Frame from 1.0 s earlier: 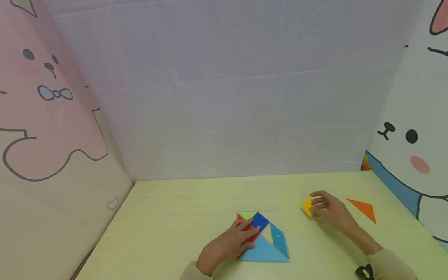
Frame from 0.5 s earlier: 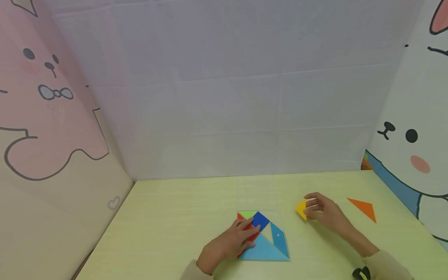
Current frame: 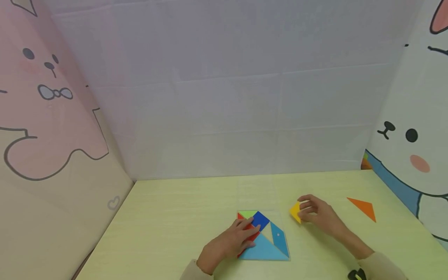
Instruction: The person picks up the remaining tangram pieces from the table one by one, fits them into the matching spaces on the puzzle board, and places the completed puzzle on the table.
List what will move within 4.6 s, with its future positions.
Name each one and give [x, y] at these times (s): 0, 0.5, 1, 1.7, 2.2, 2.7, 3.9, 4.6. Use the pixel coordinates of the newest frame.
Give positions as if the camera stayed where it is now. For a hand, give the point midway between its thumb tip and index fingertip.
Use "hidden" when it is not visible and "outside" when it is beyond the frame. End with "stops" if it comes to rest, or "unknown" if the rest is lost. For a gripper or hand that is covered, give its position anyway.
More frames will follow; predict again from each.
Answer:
small yellow triangle piece: [296, 212] [290, 216] [283, 219] [276, 223] [271, 226] [269, 229] stops
right hand: [296, 209] [290, 212] [283, 215] [275, 219] [271, 222] [269, 225] [268, 228] [268, 231]

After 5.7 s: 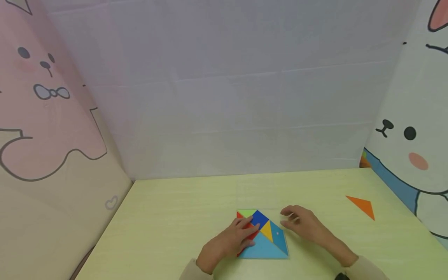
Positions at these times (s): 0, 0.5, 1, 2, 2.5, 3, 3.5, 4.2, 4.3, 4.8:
right hand: [280, 220] [291, 217] [300, 214] [316, 210] [324, 209] [332, 208] [341, 205] [354, 203] [356, 203] [362, 203]

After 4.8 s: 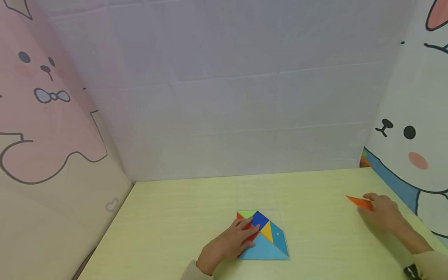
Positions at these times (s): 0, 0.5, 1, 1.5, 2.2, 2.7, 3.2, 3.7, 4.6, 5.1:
orange triangle piece: [365, 205] [363, 205] [363, 205] [362, 206] [359, 207] [352, 207] [346, 207] [340, 209] [327, 211] [319, 210]
right hand: [363, 202] [365, 204] [364, 204] [363, 205] [359, 203] [353, 203] [347, 204] [340, 205] [326, 208] [319, 208]

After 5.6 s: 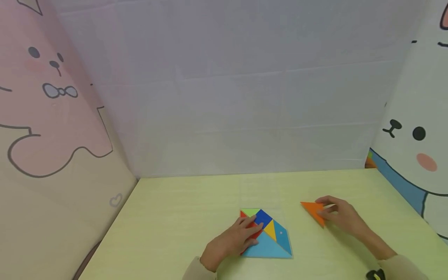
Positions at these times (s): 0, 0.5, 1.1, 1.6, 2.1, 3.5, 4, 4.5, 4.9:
orange triangle piece: [316, 212] [310, 213] [300, 213] [294, 213] [288, 213] [278, 215] stops
right hand: [315, 209] [308, 210] [298, 210] [292, 211] [286, 212] [276, 212] stops

